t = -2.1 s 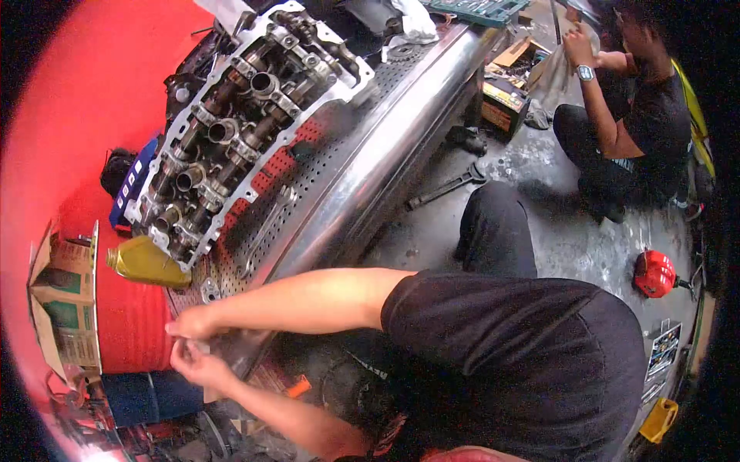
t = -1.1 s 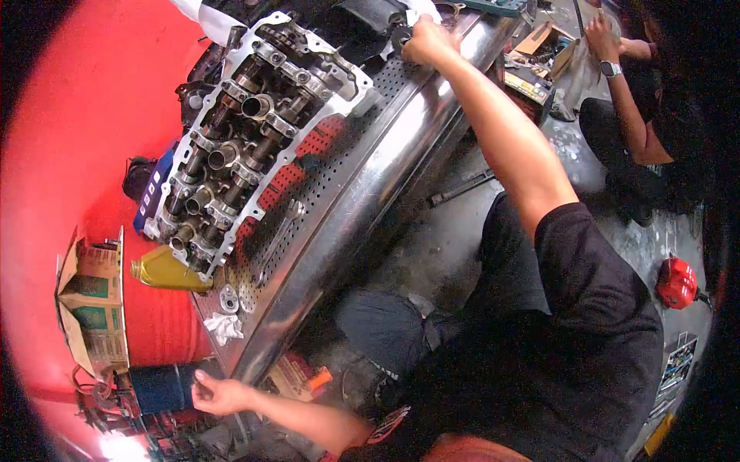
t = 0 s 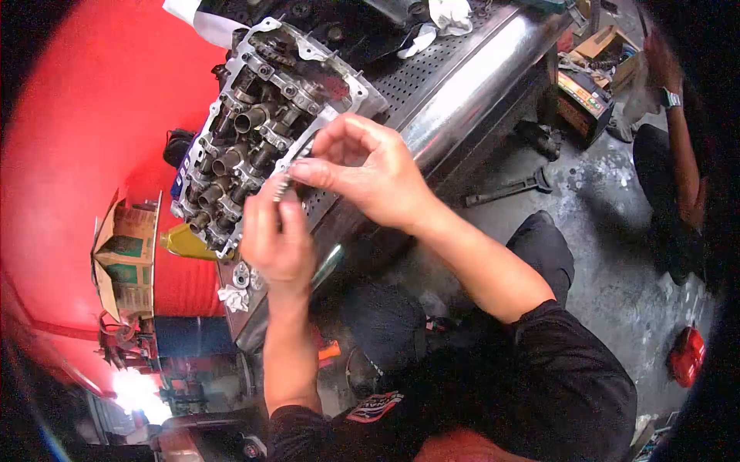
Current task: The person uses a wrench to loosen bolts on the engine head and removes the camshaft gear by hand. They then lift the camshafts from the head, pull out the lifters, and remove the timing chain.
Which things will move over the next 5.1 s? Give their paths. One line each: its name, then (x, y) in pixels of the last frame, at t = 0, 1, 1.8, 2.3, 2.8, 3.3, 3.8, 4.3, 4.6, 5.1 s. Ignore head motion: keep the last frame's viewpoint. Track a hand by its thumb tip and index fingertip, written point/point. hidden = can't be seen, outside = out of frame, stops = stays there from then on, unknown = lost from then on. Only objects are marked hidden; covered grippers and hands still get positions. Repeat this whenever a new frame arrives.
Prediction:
toothed camshaft gear: (283, 185) (316, 78) (322, 82) (324, 82) (325, 81) (324, 83) (322, 87) (315, 83) (309, 86) (321, 82)
left hand: (286, 191)/(278, 174) (254, 129)/(243, 107) (295, 101)/(311, 72) (292, 104)/(315, 76) (297, 96)/(315, 76) (287, 94)/(311, 70) (284, 89)/(310, 67) (256, 92)/(262, 72) (273, 98)/(292, 64) (281, 87)/(304, 67)
right hand: (303, 178)/(314, 144) (344, 98)/(342, 83) (341, 110)/(339, 95) (341, 109)/(341, 92) (341, 106)/(341, 89) (331, 113)/(338, 88) (333, 110)/(337, 84) (325, 117)/(332, 80) (320, 116)/(327, 80) (334, 111)/(342, 90)

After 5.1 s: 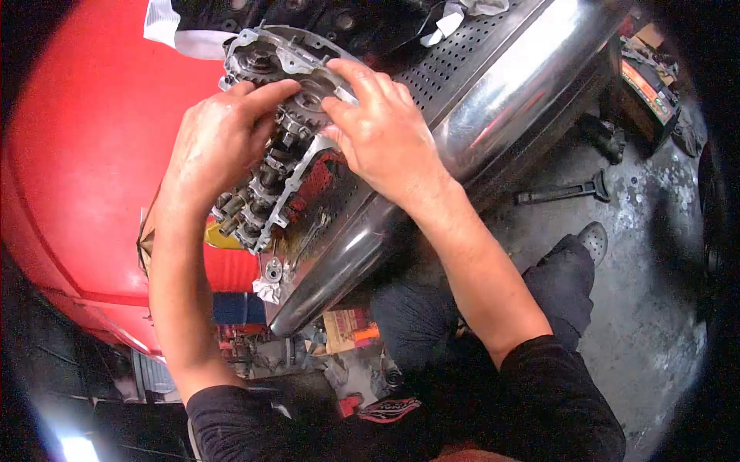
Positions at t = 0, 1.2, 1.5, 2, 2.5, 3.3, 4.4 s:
toothed camshaft gear: (310, 99) (295, 110) (299, 105) (340, 104) (323, 106) (300, 110) (300, 110)
camshaft gear bolt: hidden (261, 232) (262, 99) (336, 85) hidden hidden hidden
left hand: (262, 116)/(287, 85) (277, 238)/(274, 209) (256, 118)/(277, 71) (322, 100)/(316, 74) (313, 90)/(314, 66) (290, 174)/(250, 147) (319, 236)/(292, 226)
right hand: (327, 135)/(334, 107) (319, 139)/(318, 102) (325, 138)/(324, 98) (353, 108)/(351, 78) (335, 90)/(335, 79) (309, 88)/(332, 81) (313, 79)/(331, 73)

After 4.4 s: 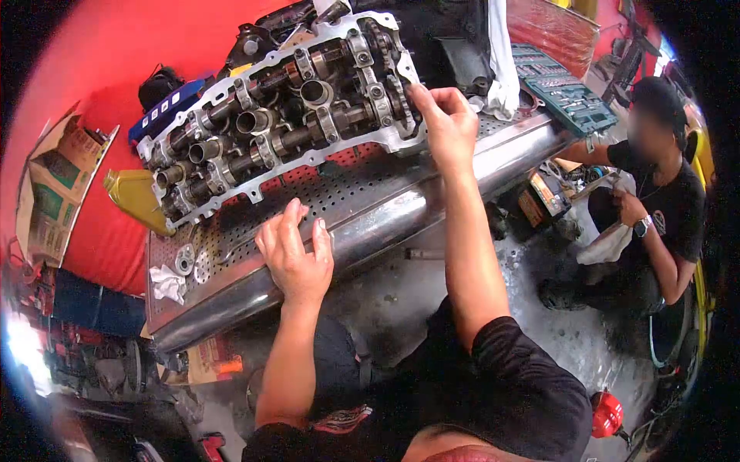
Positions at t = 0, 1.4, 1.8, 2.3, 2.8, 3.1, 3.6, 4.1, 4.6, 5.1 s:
silver combination wrench: (245, 241) (245, 241) (245, 241) (245, 241) (245, 241) (243, 231) (216, 254) (202, 264) (178, 291) (176, 328)
left hand: (313, 223)/(297, 200) (319, 225)/(311, 209) (321, 225)/(314, 211) (260, 250)/(246, 240) (233, 257)/(230, 239) (226, 263)/(225, 248) (196, 279)/(192, 270) (175, 300)/(176, 291) (161, 314)/(162, 304) (148, 326)/(151, 331)
right hand: (415, 90)/(419, 95) (412, 92)/(419, 100) (412, 96)/(420, 95) (423, 91)/(423, 86) (416, 95)/(425, 93) (410, 104)/(419, 97) (406, 97)/(420, 98) (409, 98)/(420, 95) (414, 99)/(417, 92) (413, 93)/(417, 94)

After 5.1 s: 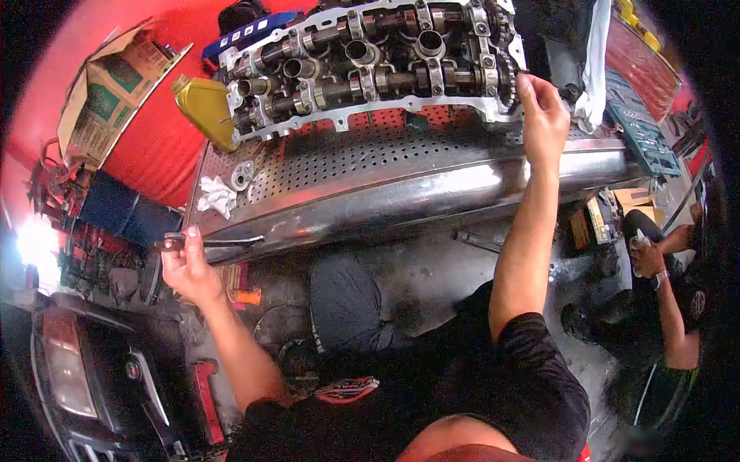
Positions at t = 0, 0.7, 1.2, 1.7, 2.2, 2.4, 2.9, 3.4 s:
camshaft gear bolt: hidden (520, 81) (525, 86) (530, 92) stops
silver combination wrench: (213, 243) (257, 241) (281, 251) (281, 255) (273, 248) (274, 247) (271, 251) (265, 225)
left hand: (186, 231)/(188, 237) (201, 205)/(215, 214) (214, 206)/(224, 210) (218, 209)/(229, 215) (212, 211)/(227, 213) (215, 210)/(227, 214) (217, 214)/(227, 215) (254, 209)/(245, 201)

